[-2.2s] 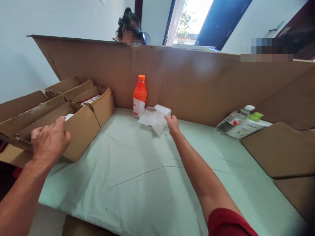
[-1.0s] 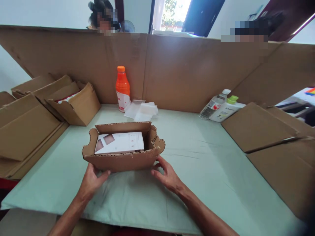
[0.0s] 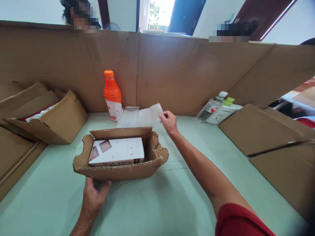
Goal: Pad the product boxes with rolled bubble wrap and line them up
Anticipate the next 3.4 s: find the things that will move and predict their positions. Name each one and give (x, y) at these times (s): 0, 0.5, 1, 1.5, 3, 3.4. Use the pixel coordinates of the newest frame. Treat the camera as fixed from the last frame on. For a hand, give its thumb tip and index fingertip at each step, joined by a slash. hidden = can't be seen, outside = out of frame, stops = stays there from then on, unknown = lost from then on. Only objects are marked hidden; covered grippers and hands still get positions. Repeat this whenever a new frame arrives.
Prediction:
open cardboard box holding a white product carton: (120, 156) (115, 155) (113, 152) (111, 148) (112, 144) (112, 144)
long bubble wrap strip: (142, 117) (172, 160) (172, 160) (168, 157) (164, 167) (164, 165)
left hand: (109, 178)/(99, 169) (109, 178)/(97, 166) (108, 175)/(96, 164) (106, 173)/(92, 161) (100, 174)/(83, 160) (99, 177)/(86, 165)
right hand: (158, 115)/(160, 117) (180, 198)/(174, 198) (146, 180)/(142, 158) (193, 177)/(178, 164) (189, 200)/(171, 181) (181, 207)/(166, 193)

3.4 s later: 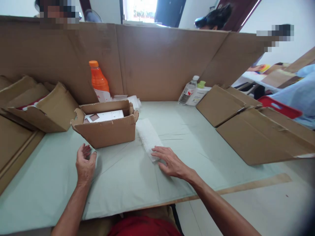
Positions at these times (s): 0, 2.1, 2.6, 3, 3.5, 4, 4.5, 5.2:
short bubble wrap sheet: hidden (119, 106) (119, 106) (118, 105) (141, 95) (158, 142) (158, 152) (157, 150)
small bubble wrap roll: (134, 102) (142, 104) (139, 108) stops
right hand: (161, 163)/(150, 155) (149, 103)/(147, 101) (145, 112)/(139, 109) (124, 110)/(119, 108) (147, 92)/(147, 92) (164, 140)/(163, 140) (170, 156)/(165, 155) (167, 154)/(165, 155)

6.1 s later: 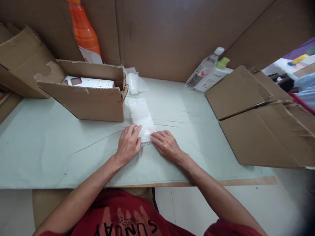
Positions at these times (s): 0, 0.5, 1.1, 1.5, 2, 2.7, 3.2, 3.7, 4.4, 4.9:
long bubble wrap strip: (142, 121) (142, 133) (141, 132) (141, 134) (142, 139) (141, 135) (126, 148) (123, 154) (124, 153) (121, 154)
short bubble wrap sheet: (146, 134) (144, 145) (140, 144) (141, 145) (142, 144) (142, 136) (127, 148) (124, 154) (125, 152) (122, 154)
left hand: (137, 138)/(142, 127) (135, 149)/(138, 138) (132, 143)/(133, 132) (133, 151)/(139, 141) (134, 145)/(136, 136) (130, 150)/(127, 141) (129, 158)/(129, 148) (123, 160)/(126, 150) (121, 161)/(127, 153) (114, 164)/(123, 151)
right hand: (154, 140)/(149, 139) (153, 146)/(146, 146) (149, 151)/(141, 145) (150, 150)/(142, 145) (151, 148)/(148, 142) (146, 143)/(143, 136) (133, 156)/(130, 150) (126, 161)/(127, 141) (128, 156)/(128, 145) (126, 157)/(122, 153)

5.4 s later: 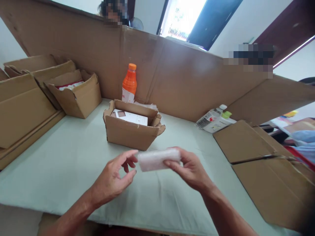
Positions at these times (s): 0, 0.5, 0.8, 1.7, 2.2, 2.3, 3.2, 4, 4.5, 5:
open cardboard box holding a white product carton: (132, 126) (132, 124) (132, 123) (132, 123) (132, 126) (147, 130) (185, 149) (233, 146) (233, 146) (228, 141)
long bubble wrap strip: (157, 159) (160, 119) (152, 120) (151, 123) (150, 122) (164, 125) (204, 156) hidden hidden hidden
short bubble wrap sheet: (157, 159) (161, 120) (152, 121) hidden hidden hidden hidden hidden hidden hidden
left hand: (131, 168)/(138, 153) (120, 127)/(128, 117) (120, 129)/(128, 122) (115, 131)/(113, 114) (117, 131)/(112, 123) (128, 134)/(123, 125) (169, 152)/(160, 140) (220, 150)/(217, 136) (219, 158)/(219, 145) (204, 189)/(206, 180)
right hand: (165, 159)/(166, 159) (164, 116)/(167, 117) (155, 118)/(156, 118) (160, 117)/(159, 120) (149, 141)/(151, 137) (160, 144)/(161, 143) (197, 174)/(198, 170) (222, 170)/(238, 164) (221, 170)/(232, 162) (218, 169)/(216, 164)

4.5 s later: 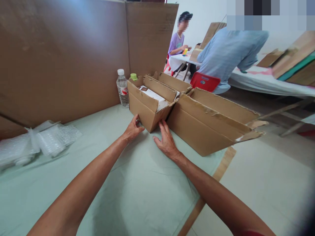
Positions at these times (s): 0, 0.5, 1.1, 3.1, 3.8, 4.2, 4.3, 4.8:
open cardboard box holding a white product carton: (151, 105) (143, 103) stops
open cardboard box holding snack packets: outside outside outside outside outside outside outside (29, 188)
left hand: (145, 128)/(142, 113) (141, 181)/(142, 164) outside unknown
right hand: (154, 136)/(157, 121) (153, 137)/(152, 131) (84, 213)/(73, 198) (75, 218)/(74, 202) (76, 218)/(73, 205) (56, 235)/(51, 214) outside/(31, 221) outside/(18, 192)

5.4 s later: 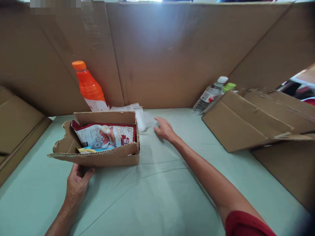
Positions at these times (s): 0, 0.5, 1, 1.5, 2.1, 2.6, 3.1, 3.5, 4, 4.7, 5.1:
open cardboard box holding snack packets: (101, 140) (102, 141) (104, 140) (106, 141) (108, 141) (100, 142) (73, 153) (72, 153) (72, 154) (77, 154) (78, 153)
clear bubble wrap strip: (149, 122) (148, 120) (149, 122) (160, 110) (168, 205) (168, 205) (169, 202) (159, 165) (149, 143) stops
white bubble wrap sheet: (123, 109) (123, 109) (123, 109) (123, 109) (123, 109) (123, 109) (123, 109) (123, 109) (121, 114) (144, 120) (155, 124)
left hand: (94, 166)/(88, 160) (94, 166)/(88, 160) (93, 167)/(88, 160) (90, 168)/(88, 161) (89, 168)/(87, 158) (83, 169)/(82, 161) (59, 187)/(56, 182) (61, 186)/(59, 181) (63, 186)/(60, 180) (60, 187)/(60, 179) (58, 189)/(60, 179)
right hand: (154, 127)/(153, 119) (151, 119)/(151, 114) (149, 119)/(148, 117) (169, 96)/(158, 80) outside/(152, 199) (128, 163)/(128, 144) (140, 150)/(138, 136) (157, 124)/(154, 123) (124, 121)/(122, 112) (151, 119)/(151, 118) (178, 125)/(169, 126)

